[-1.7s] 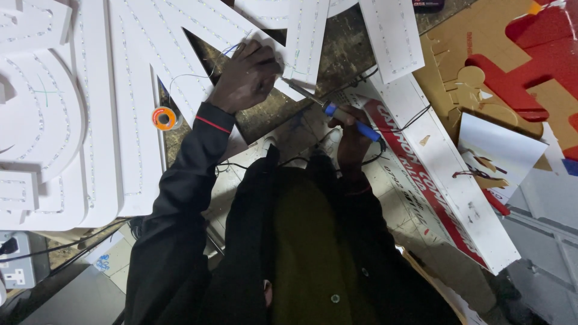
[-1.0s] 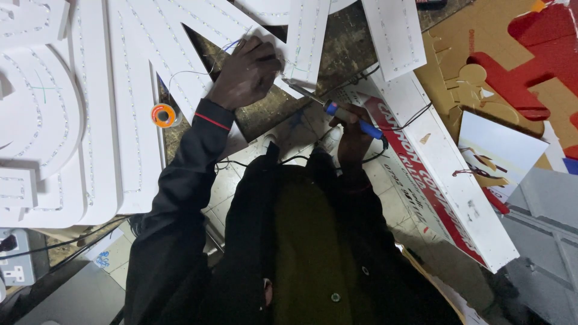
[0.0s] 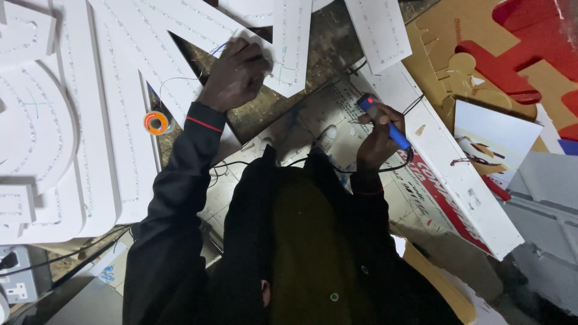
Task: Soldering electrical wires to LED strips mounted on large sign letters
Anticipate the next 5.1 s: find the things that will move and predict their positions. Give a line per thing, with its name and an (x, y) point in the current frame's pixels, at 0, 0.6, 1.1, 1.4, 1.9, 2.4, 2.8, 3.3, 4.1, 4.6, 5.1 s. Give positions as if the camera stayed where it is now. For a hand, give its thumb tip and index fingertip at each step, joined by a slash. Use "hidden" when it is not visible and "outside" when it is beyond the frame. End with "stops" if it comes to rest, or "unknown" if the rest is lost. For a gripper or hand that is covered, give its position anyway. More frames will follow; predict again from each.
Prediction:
blue-handled soldering iron: (372, 107) (364, 110) (284, 85) (211, 84) (204, 85) (222, 56) (226, 43) (223, 36) (258, 58) (290, 72) (272, 57)
white letter M with LED strips: (264, 42) (264, 42) (264, 42) (260, 47) (260, 45) (272, 30) (275, 19) (275, 11) (268, 25) (283, 30) (283, 30)
short blue wire: (221, 46) (217, 46) (204, 51) stops
short brown wire: hidden hidden hidden hidden hidden hidden hidden hidden (163, 92) (225, 63) (214, 60)
left hand: (258, 73)/(265, 74) (262, 75)/(264, 73) (231, 88)/(235, 75) (191, 118)/(187, 105) (198, 125)/(192, 115) (157, 132)/(165, 124) (180, 77)/(173, 50) (160, 74)/(152, 59) (177, 89)/(178, 84) (233, 81)/(226, 74) (238, 79)/(225, 71)
right hand: (384, 115)/(378, 107) (379, 118)/(371, 109) (281, 110)/(282, 101) (203, 122)/(197, 112) (198, 122)/(194, 115) (212, 101)/(208, 92) (209, 91)/(207, 78) (212, 85)/(208, 74) (241, 92)/(239, 88) (268, 100)/(270, 95) (252, 87)/(258, 87)

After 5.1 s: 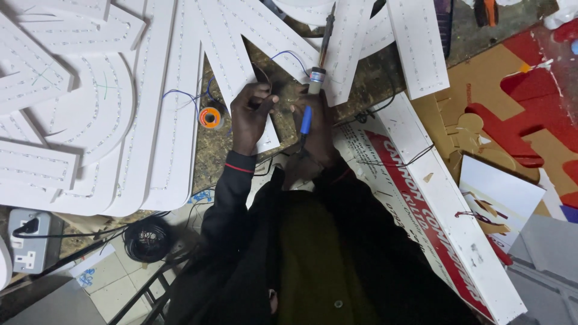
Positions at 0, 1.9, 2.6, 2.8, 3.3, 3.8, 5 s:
blue-handled soldering iron: (316, 79) (347, 62) (341, 75) (358, 90) (360, 115) (352, 129) (350, 128)
short brown wire: (266, 74) (287, 111) (310, 91) (308, 88) stops
right hand: (293, 101)/(298, 102) (326, 84)/(333, 85) (321, 99)/(330, 102) (338, 109)/(342, 109) (359, 136)/(362, 117) (358, 142)/(358, 133) (358, 142)/(356, 134)

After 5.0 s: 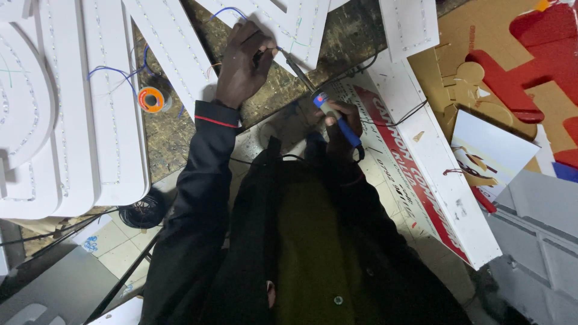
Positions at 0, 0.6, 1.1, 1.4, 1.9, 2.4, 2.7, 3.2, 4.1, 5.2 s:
blue-handled soldering iron: (322, 102) (323, 102) (325, 101) (326, 102) (323, 101) (326, 101) (328, 101) (329, 100) (323, 112) (308, 112)
right hand: (330, 119)/(331, 107) (330, 117)/(329, 105) (332, 118)/(332, 106) (332, 119)/(333, 106) (331, 116)/(330, 103) (335, 117)/(334, 105) (337, 116)/(335, 104) (335, 116)/(337, 103) (318, 128)/(325, 117) (308, 133)/(312, 115)

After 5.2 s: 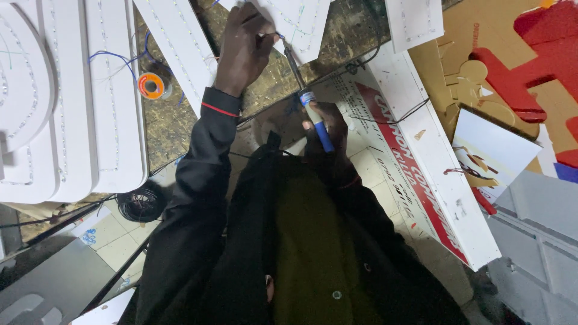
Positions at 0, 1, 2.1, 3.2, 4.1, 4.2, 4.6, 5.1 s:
blue-handled soldering iron: (309, 103) (311, 101) (317, 100) (320, 103) (310, 89) (309, 83) (324, 71) (342, 52)
white letter M with LED strips: (291, 7) (291, 7) (291, 7) (291, 7) (291, 7) (291, 7) (291, 7) outside
left hand: (277, 33)/(275, 32) (279, 35)/(275, 32) (274, 30)/(270, 36) (270, 31)/(268, 20) (228, 78)/(243, 88) (232, 85)/(248, 94) (257, 88)/(274, 85) (297, 62)/(289, 37)
right hand: (308, 123)/(312, 106) (310, 123)/(317, 108) (317, 122)/(322, 107) (317, 126)/(321, 108) (305, 110)/(311, 93) (303, 107)/(307, 91) (311, 109)/(313, 82) (327, 96)/(329, 68)

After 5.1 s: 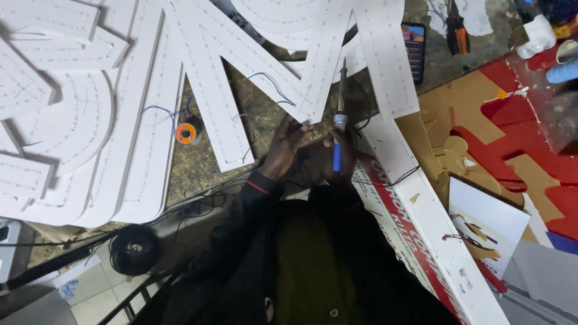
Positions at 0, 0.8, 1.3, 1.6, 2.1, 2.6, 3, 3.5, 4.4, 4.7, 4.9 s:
blue-handled soldering iron: (340, 123) (359, 92) (413, 66) (415, 66) (401, 62) (396, 59) (328, 80) (236, 110) (144, 121) (177, 105) (175, 107)
white letter M with LED strips: (302, 82) (319, 75) (354, 11) outside outside outside stops
left hand: (305, 128)/(300, 110) (311, 108)/(300, 95) (342, 41)/(336, 40) outside/(353, 1) (358, 12)/(339, 8) (346, 40)/(343, 27) (274, 105)/(275, 93) (199, 133)/(201, 123) (96, 172)/(85, 167) (82, 168)/(78, 164) (81, 169)/(79, 166)
right hand: (329, 155)/(331, 134) (352, 118)/(352, 104) (397, 93)/(400, 78) (400, 89)/(402, 75) (388, 85)/(391, 73) (385, 85)/(388, 73) (324, 107)/(321, 98) (234, 134)/(228, 125) (146, 154)/(136, 144) (171, 139)/(163, 127) (170, 142)/(164, 130)

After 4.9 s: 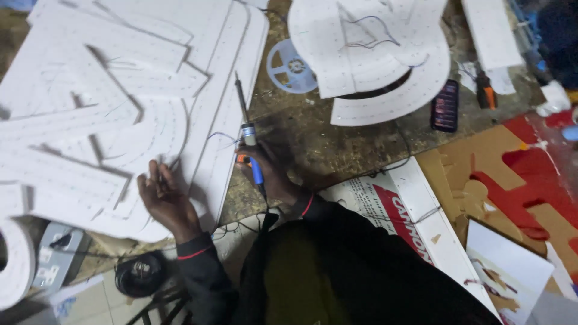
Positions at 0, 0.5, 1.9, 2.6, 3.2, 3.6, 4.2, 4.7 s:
blue-handled soldering iron: (248, 134) (172, 156) (326, 141) (338, 153) (347, 150) (351, 153) (349, 150) (345, 150)
white letter M with LED strips: (45, 128) (45, 128) (321, 112) (347, 124) (343, 128) stops
left hand: (147, 183)/(141, 180) (133, 205)/(118, 208) (253, 173)/(256, 161) (282, 173)/(285, 163) (283, 177)/(265, 162) (282, 175)/(277, 163) (257, 172)/(255, 163) (238, 171)/(235, 164)
right hand: (238, 165)/(236, 154) (174, 190)/(166, 180) (299, 156)/(306, 147) (323, 165)/(323, 159) (331, 165)/(334, 159) (334, 163)/(336, 157) (334, 163)/(336, 159) (330, 162)/(330, 156)

